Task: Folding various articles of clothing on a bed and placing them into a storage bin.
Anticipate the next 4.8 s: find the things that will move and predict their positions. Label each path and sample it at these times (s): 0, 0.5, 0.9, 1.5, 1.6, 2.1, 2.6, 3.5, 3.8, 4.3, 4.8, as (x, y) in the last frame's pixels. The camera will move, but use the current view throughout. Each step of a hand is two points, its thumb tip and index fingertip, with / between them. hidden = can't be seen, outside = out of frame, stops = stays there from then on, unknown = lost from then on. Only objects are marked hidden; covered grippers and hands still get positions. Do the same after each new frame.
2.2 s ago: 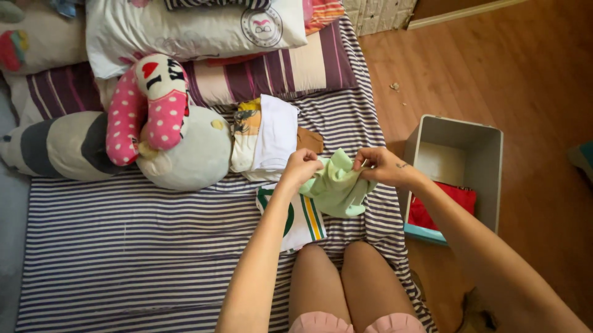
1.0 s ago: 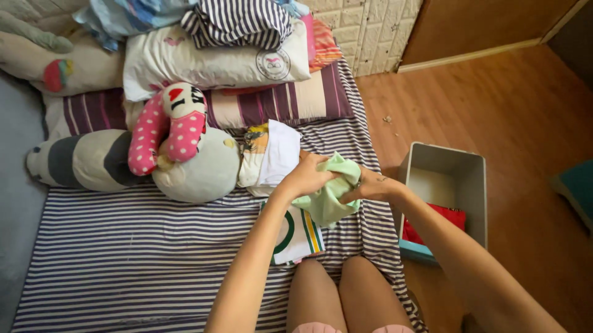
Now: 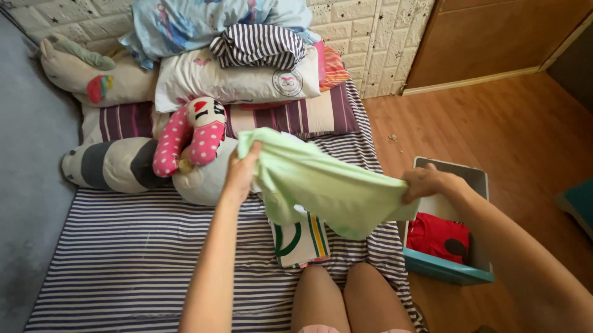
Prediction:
light green tank top: (324, 185) (319, 191) (314, 189) (335, 155) (334, 175) (327, 200) (330, 206) (334, 207) (333, 208) (333, 214) (327, 216)
left hand: (258, 144)/(262, 141) (224, 173)/(223, 165) (233, 163)/(229, 157) (224, 186)/(225, 176) (240, 221)/(243, 213) (253, 249)/(254, 241) (259, 238)/(258, 243) (260, 244)/(256, 247) (260, 233)/(249, 222) (274, 212)/(269, 214) (261, 195)/(258, 195)
right hand: (405, 204)/(404, 189) (446, 157)/(441, 151) (425, 138)/(419, 137) (449, 155)/(438, 142) (436, 181)/(432, 170) (420, 207)/(415, 201) (401, 184)/(401, 186) (400, 185)/(409, 187) (397, 180)/(406, 179) (365, 163)/(347, 153) (361, 158)/(358, 158)

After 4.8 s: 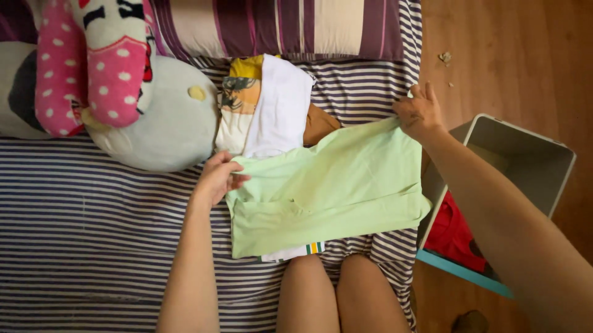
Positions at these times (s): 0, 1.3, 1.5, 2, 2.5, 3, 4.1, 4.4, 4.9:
light green tank top: (332, 188) (327, 194) (327, 195) (337, 195) (338, 194) (297, 207) (299, 205) (352, 192) (331, 193)
left hand: (242, 165)/(237, 162) (240, 212)/(238, 190) (246, 212)/(234, 191) (275, 211)/(275, 183) (299, 218)/(294, 194) (258, 211)/(261, 201) (247, 211)/(243, 206) (294, 203)/(283, 189) (315, 188)/(321, 188)
right hand: (405, 116)/(399, 113) (425, 166)/(426, 166) (424, 165)/(409, 171) (427, 170)/(434, 169) (426, 174)/(425, 167) (266, 253)/(258, 228) (344, 188)/(349, 182) (403, 175)/(413, 170) (320, 214)/(322, 198)

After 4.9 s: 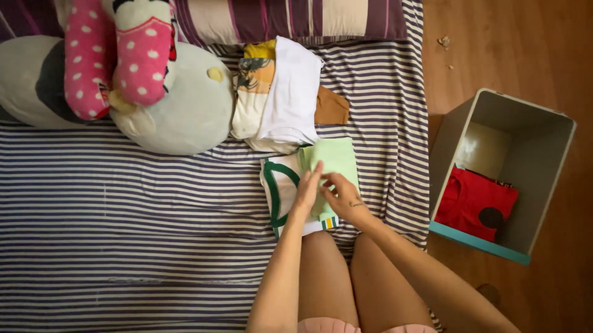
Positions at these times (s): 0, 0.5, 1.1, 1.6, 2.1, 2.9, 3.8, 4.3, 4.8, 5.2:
light green tank top: (334, 171) (330, 175) (356, 164) (372, 167) (370, 164) (380, 172) stops
plain white shirt: (291, 94) (291, 94) (291, 94) (291, 94) (289, 93) (321, 191) (305, 194) (303, 198) stops
cream shirt with orange welcome print: (252, 94) (252, 94) (252, 94) (252, 94) (252, 94) (252, 94) (252, 94) (252, 94) (277, 109) (302, 112)
left hand: (319, 167)/(324, 169) (315, 179)/(303, 163) (331, 149)/(334, 137) (335, 199)/(345, 190) (289, 127)/(255, 107) (311, 179)/(315, 165) (277, 179)/(271, 171) (278, 196)/(267, 179) (274, 98)/(271, 65) (317, 94)/(302, 100)
right hand: (325, 190)/(326, 176) (349, 197)/(348, 196) (381, 181)/(381, 174) (412, 193)/(404, 190) (402, 174)/(393, 164) (375, 160)/(370, 155) (316, 184)/(318, 180) (334, 195)/(330, 169) (337, 171)/(334, 158) (323, 166)/(320, 164)

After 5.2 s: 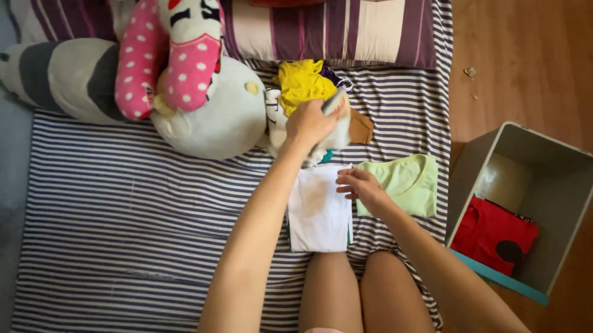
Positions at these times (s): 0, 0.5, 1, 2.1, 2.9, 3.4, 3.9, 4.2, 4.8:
cream shirt with orange welcome print: (330, 125) (327, 202) (318, 205) (312, 232) (312, 232) hidden hidden hidden hidden
cream shirt with black lettering: (277, 120) (277, 120) (277, 120) (292, 141) (321, 219) (316, 218) (317, 213) (316, 230) (316, 230)
yellow patterned top: (304, 83) (304, 83) (304, 83) (304, 83) (304, 83) (304, 83) (304, 83) (304, 83) (336, 116)
left hand: (343, 109)/(328, 113) (325, 212)/(314, 201) (291, 218)/(289, 216) (269, 132)/(277, 132) (296, 210)/(289, 189) (293, 240)/(287, 199) (315, 244)/(292, 202) (299, 202)/(288, 179) (330, 164)/(335, 147)
right hand: (342, 178)/(339, 175) (345, 201)/(344, 188) (341, 215)/(347, 194) (355, 191)/(361, 175) (339, 208)/(345, 186) (342, 231)/(359, 196) (311, 243)/(310, 206) (317, 238)/(311, 199) (399, 165)/(374, 168)

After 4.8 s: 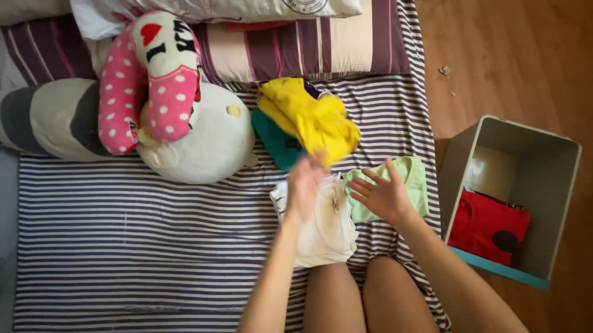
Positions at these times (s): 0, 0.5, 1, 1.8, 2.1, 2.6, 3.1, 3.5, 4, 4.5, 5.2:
yellow patterned top: (313, 120) (349, 206) (340, 216) (342, 224) (372, 243) (397, 221) (392, 229) (385, 220) (359, 223) (348, 196) (354, 196)
left hand: (316, 168)/(319, 151) (308, 190)/(323, 196) (296, 210)/(310, 193) (357, 241)/(341, 204) (353, 242)/(326, 213) (291, 241)/(288, 224) (248, 241)/(245, 223) (247, 236)/(246, 221) (222, 205)/(217, 193) (268, 223)/(269, 228) (240, 222)/(243, 209)
right hand: (385, 162)/(362, 168) (376, 212)/(362, 194) (377, 221)/(403, 184) (373, 250)/(373, 223) (405, 232)/(391, 213) (487, 203)/(480, 193) (519, 184)/(508, 178) (503, 189)/(486, 182) (469, 189)/(459, 176) (450, 212)/(443, 215) (475, 175)/(466, 174)

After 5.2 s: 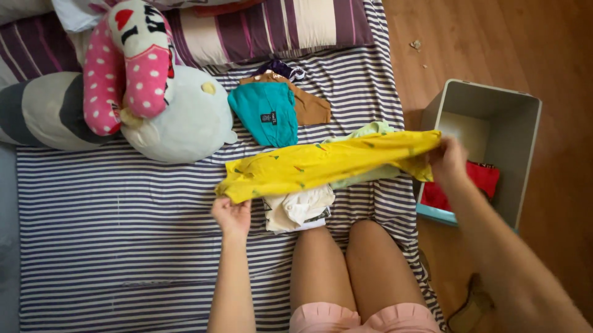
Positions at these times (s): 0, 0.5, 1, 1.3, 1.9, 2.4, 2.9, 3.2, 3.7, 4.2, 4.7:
yellow patterned top: (332, 164) (331, 158) (336, 156) (336, 120) (332, 137) (343, 144) (339, 96) (371, 32) (333, 159) (335, 150) (332, 140)
left hand: (228, 195)/(231, 184) (262, 183)/(235, 174) (260, 189)/(253, 182) (226, 147)/(219, 148) (161, 132)/(180, 133) (186, 156)/(183, 145) (181, 94)/(187, 89) (119, 73)/(112, 46) (218, 218)/(223, 213) (226, 200)/(230, 196) (221, 186)/(216, 186)
right hand: (444, 135)/(436, 136) (397, 171)/(406, 150) (411, 162)/(413, 155) (449, 95)/(449, 85) (483, 104)/(484, 90) (504, 115)/(510, 99) (533, 4)/(495, 13) outside (483, 180)/(477, 164) (482, 137)/(468, 133) (453, 132)/(452, 135)

